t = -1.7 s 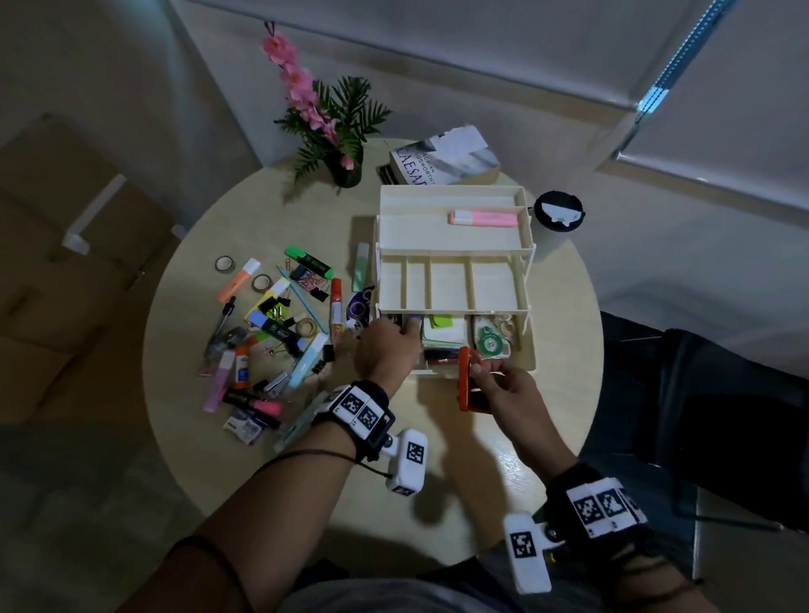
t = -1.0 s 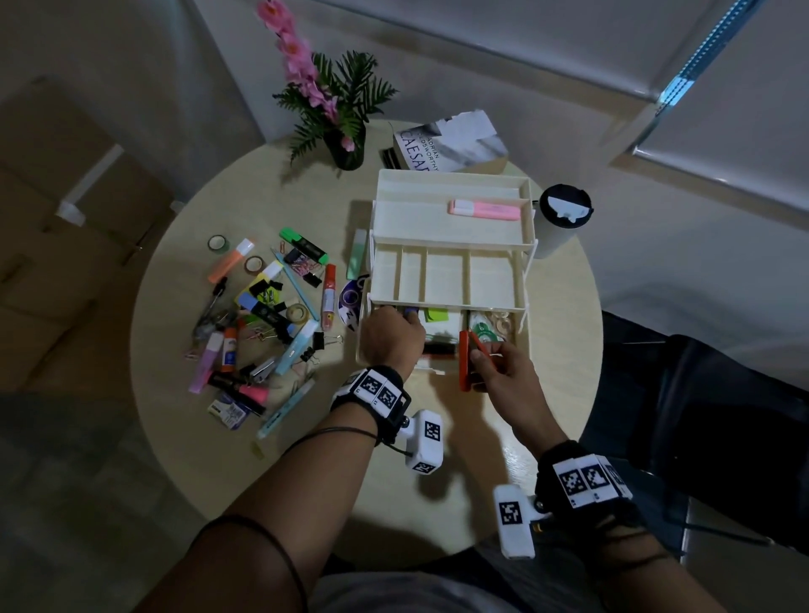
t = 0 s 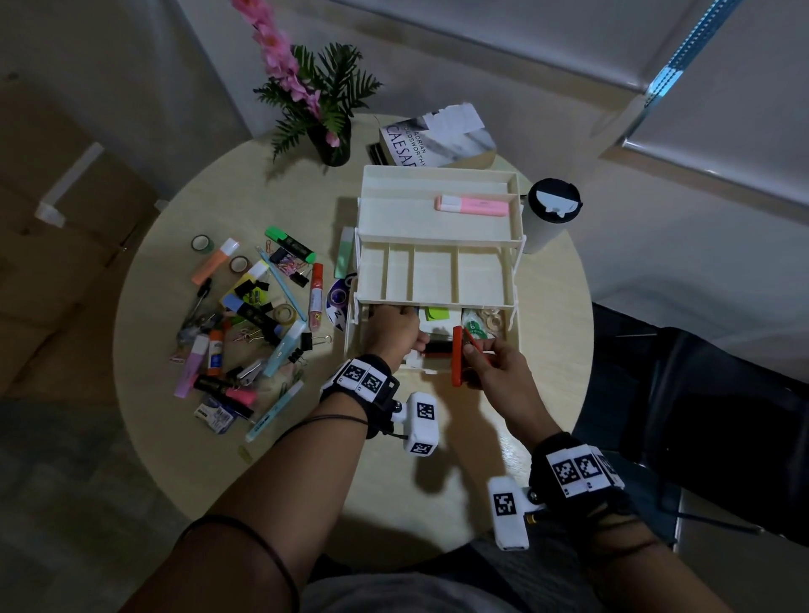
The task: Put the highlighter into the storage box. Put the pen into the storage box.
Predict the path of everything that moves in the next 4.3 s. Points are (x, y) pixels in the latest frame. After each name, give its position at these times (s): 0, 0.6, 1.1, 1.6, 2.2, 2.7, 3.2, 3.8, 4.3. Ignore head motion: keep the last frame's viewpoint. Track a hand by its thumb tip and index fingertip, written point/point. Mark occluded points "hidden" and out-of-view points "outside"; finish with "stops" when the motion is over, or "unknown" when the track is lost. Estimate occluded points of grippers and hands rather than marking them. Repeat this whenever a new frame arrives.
red stapler: (458, 356) (416, 342) (397, 326) (385, 319) (396, 319) stops
light blue pen: (274, 411) (274, 411) (274, 411) (274, 411) (274, 411) (274, 411) (274, 411) (262, 421) (259, 400)
left hand: (409, 309)/(418, 323) (385, 327)/(395, 338) (397, 348)/(401, 331) (385, 326)/(379, 335) (401, 338)/(396, 345) (389, 334)/(387, 329) (209, 417)/(217, 404) (170, 416)/(176, 404) (173, 333)/(177, 329)
right hand: (469, 345)/(469, 354) (427, 333)/(422, 343) (408, 331)/(397, 335) (402, 323)/(412, 334) (413, 316)/(419, 340) (410, 317)/(423, 346) (302, 404)/(299, 399) (262, 413)/(248, 405) (263, 416)/(262, 410)

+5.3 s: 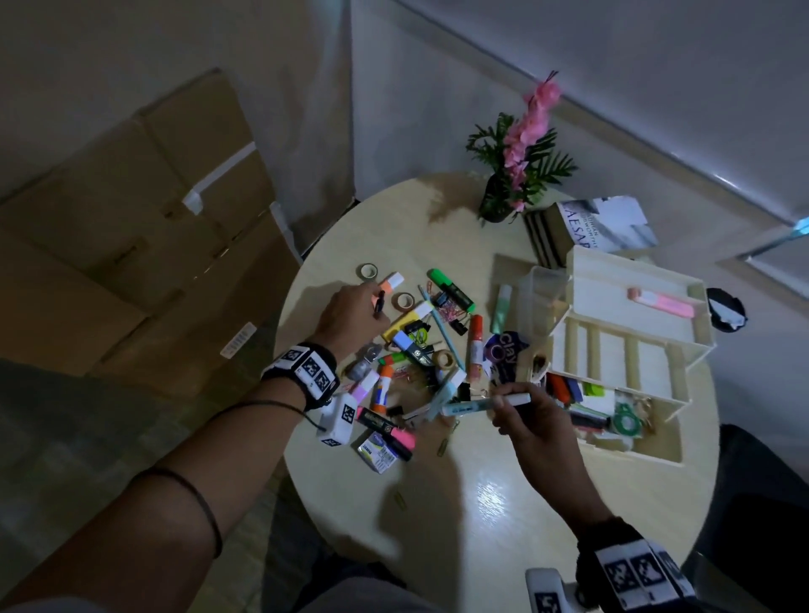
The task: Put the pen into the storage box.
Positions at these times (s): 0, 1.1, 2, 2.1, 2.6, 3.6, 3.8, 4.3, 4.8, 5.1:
light blue pen: (485, 404) (667, 284) (648, 287) (648, 286) (654, 286) hidden hidden hidden hidden hidden
black and clear pen: (379, 305) (605, 257) (610, 262) (608, 262) stops
thin light blue pencil: (441, 327) hidden hidden hidden hidden (437, 321) (435, 317) (438, 328) (457, 336) (512, 363)
left hand: (384, 316)/(380, 302) (608, 259)/(613, 252) (604, 261)/(603, 258) (603, 259)/(600, 252) (588, 262)/(582, 245) (348, 384)/(351, 379) (342, 395)/(346, 391) (345, 390)/(349, 385) (351, 387)/(357, 381) (370, 398)/(375, 387)
right hand: (497, 400)/(495, 399) (700, 290)/(690, 285) (679, 292)/(672, 294) (675, 294)/(670, 297) (678, 296)/(676, 286) (463, 354)/(475, 337) (451, 349)/(464, 360) (442, 358)/(459, 361) (485, 358)/(483, 371) (545, 365)/(542, 364)

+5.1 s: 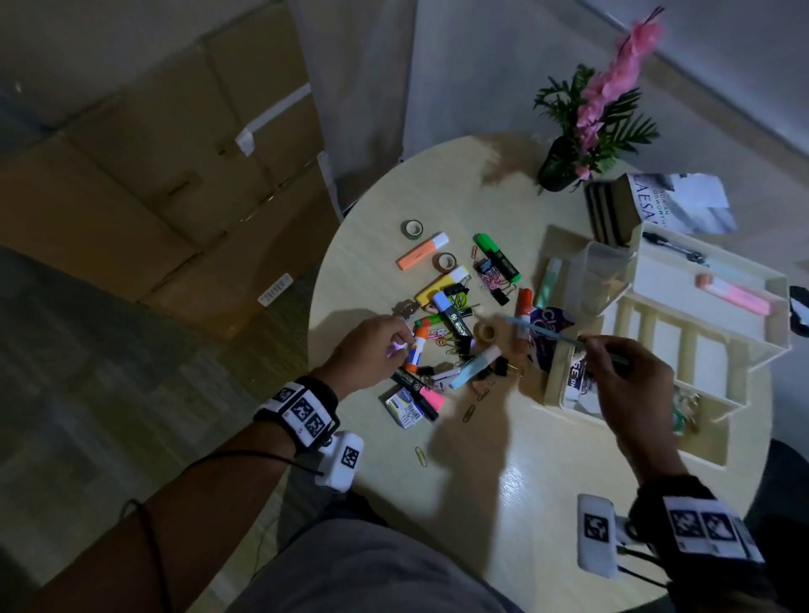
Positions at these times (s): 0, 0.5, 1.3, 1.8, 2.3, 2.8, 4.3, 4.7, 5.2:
thin light blue pencil: (556, 336) (547, 360) (561, 364) (648, 334) (727, 259) (684, 264) (686, 268) (731, 267) (725, 268)
green pen with black band: (434, 320) (434, 320) (442, 320) (448, 320) (573, 253) (700, 227) (737, 229) (727, 211) (741, 205)
left hand: (403, 354)/(409, 344) (396, 346)/(386, 333) (437, 320)/(436, 310) (431, 317)/(427, 305) (537, 266)/(527, 255) (674, 250)/(678, 236) (711, 239)/(700, 237) (711, 238)/(693, 234) (723, 234)/(716, 236)
right hand: (593, 342)/(589, 341) (582, 361)/(576, 363) (600, 369)/(593, 373) (718, 358)/(708, 357) (807, 278)/(803, 268) (754, 293)/(757, 277) (740, 281)/(730, 273) outside (808, 287)/(797, 278)

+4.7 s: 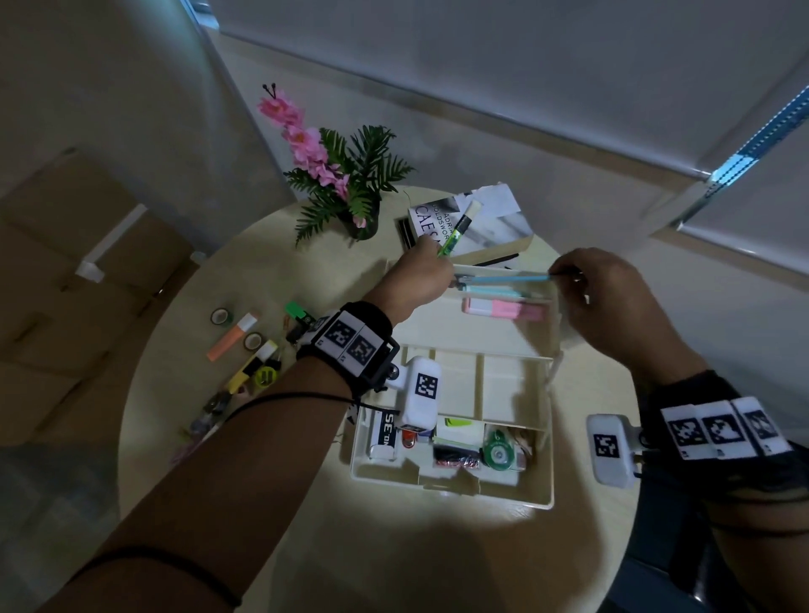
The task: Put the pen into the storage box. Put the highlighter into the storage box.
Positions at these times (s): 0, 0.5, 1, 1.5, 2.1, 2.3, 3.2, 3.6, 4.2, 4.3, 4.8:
thin light blue pencil: (508, 278) (509, 280) (470, 280) (456, 283) (495, 289) (500, 288) (522, 285) stops
green pen with black band: (456, 231) (458, 225) (420, 279) (435, 262) (456, 280) (455, 280) (429, 280) stops
red-capped marker: (335, 384) (335, 384) (335, 384) (335, 384) (335, 384) (335, 384) (335, 384) (330, 366) (326, 369) (321, 373) (310, 378)
left hand: (448, 262)/(442, 260) (455, 256)/(452, 259) (403, 284)/(406, 275) (404, 266)/(405, 256) (431, 279)/(426, 276) (430, 277)/(423, 274) (267, 336)/(273, 331) (221, 400)/(220, 399) (206, 417)/(211, 410) (206, 404)/(211, 399) (225, 357)/(220, 346)
right hand: (567, 284)/(555, 277) (560, 285)/(548, 279) (498, 297)/(488, 287) (511, 294)/(500, 289) (512, 298)/(521, 286) (507, 300)/(518, 294) (433, 329)/(425, 321) (324, 376)/(327, 376) (305, 379)/(328, 396) (295, 389)/(319, 406) (293, 403)/(311, 413)

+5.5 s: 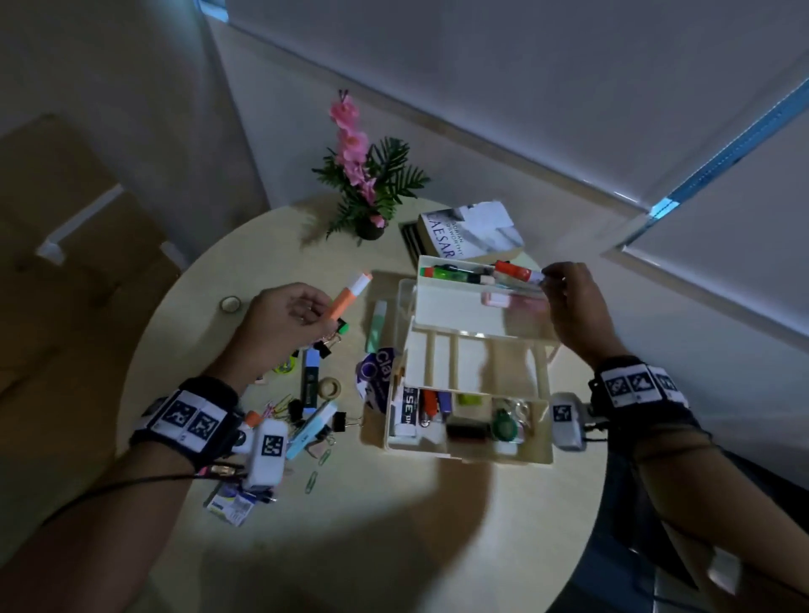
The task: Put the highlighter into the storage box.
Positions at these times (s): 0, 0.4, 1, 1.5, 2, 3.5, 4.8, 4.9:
red-capped marker: (520, 273) (509, 280) (501, 277) (507, 286) stops
orange highlighter: (349, 296) (431, 303) (448, 301) (456, 293) (454, 301) stops
yellow highlighter: hidden hidden hidden hidden hidden (280, 349) (457, 310) (456, 308)
green and black highlighter: (339, 329) (339, 329) (339, 329) (339, 329) (339, 329) (344, 346) (537, 323) (528, 316)
left hand: (334, 328)/(327, 310) (417, 329)/(418, 309) (434, 310)/(440, 295) (437, 296)/(443, 297) (324, 368)/(327, 363) (268, 365)/(261, 373) (433, 313)/(444, 301) (434, 311)/(444, 301)
right hand: (550, 284)/(548, 280) (537, 289)/(530, 279) (530, 285)/(527, 280) (528, 308)/(525, 304) (456, 343)/(449, 337) (359, 359)/(350, 351) (545, 335)/(549, 320) (535, 329)/(537, 314)

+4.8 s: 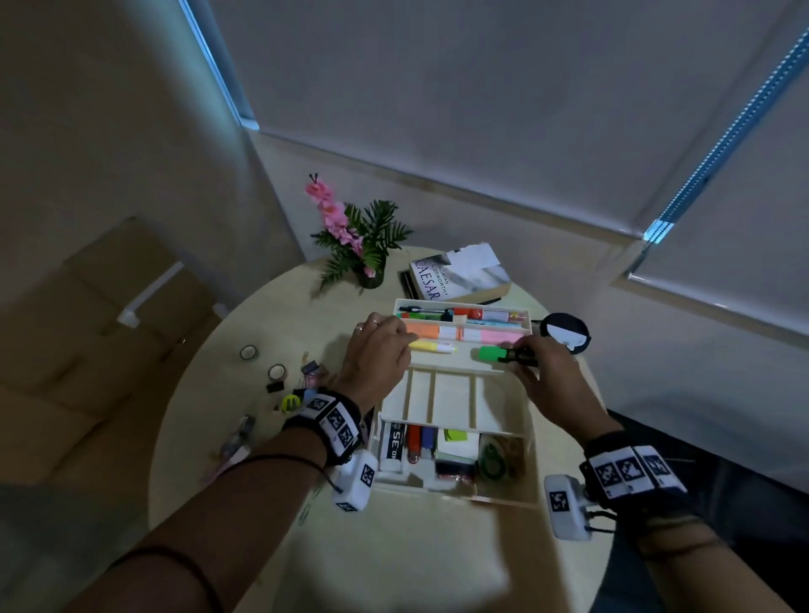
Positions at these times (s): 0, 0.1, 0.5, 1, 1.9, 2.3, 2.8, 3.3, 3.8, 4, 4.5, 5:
yellow highlighter: (430, 346) (431, 345) (435, 347) (436, 344) (414, 361) stops
green and black highlighter: (504, 355) (497, 349) (491, 347) (522, 409) (481, 396) (477, 414) (476, 424) stops
pastel green highlighter: (370, 363) (370, 363) (370, 363) (370, 363) (370, 363) (370, 363) (370, 363) (361, 366) (327, 389) (332, 402) (379, 404) (476, 378)
blue and black highlighter: (308, 414) (308, 414) (308, 414) (308, 414) (308, 414) (308, 414) (308, 414) (308, 414) (307, 399) (308, 399) (311, 399) (329, 458)
left hand: (403, 351)/(413, 339) (405, 348)/(415, 339) (424, 350)/(427, 339) (428, 353)/(429, 339) (387, 452)/(399, 413) (376, 475)/(390, 436) (266, 475)/(276, 453) (224, 494)/(239, 476) (295, 419)/(287, 422) (304, 411)/(300, 409) (310, 409)/(292, 418) (333, 467)/(311, 481)
right hand: (513, 367)/(516, 351) (505, 361)/(507, 346) (499, 359)/(500, 341) (519, 419)/(528, 409) (475, 403)/(481, 397) (470, 429)/(480, 419) (317, 389)/(323, 373) (339, 384)/(360, 384) (318, 409)/(329, 383) (321, 420)/(331, 395) (372, 422)/(366, 394) (486, 394)/(476, 375)

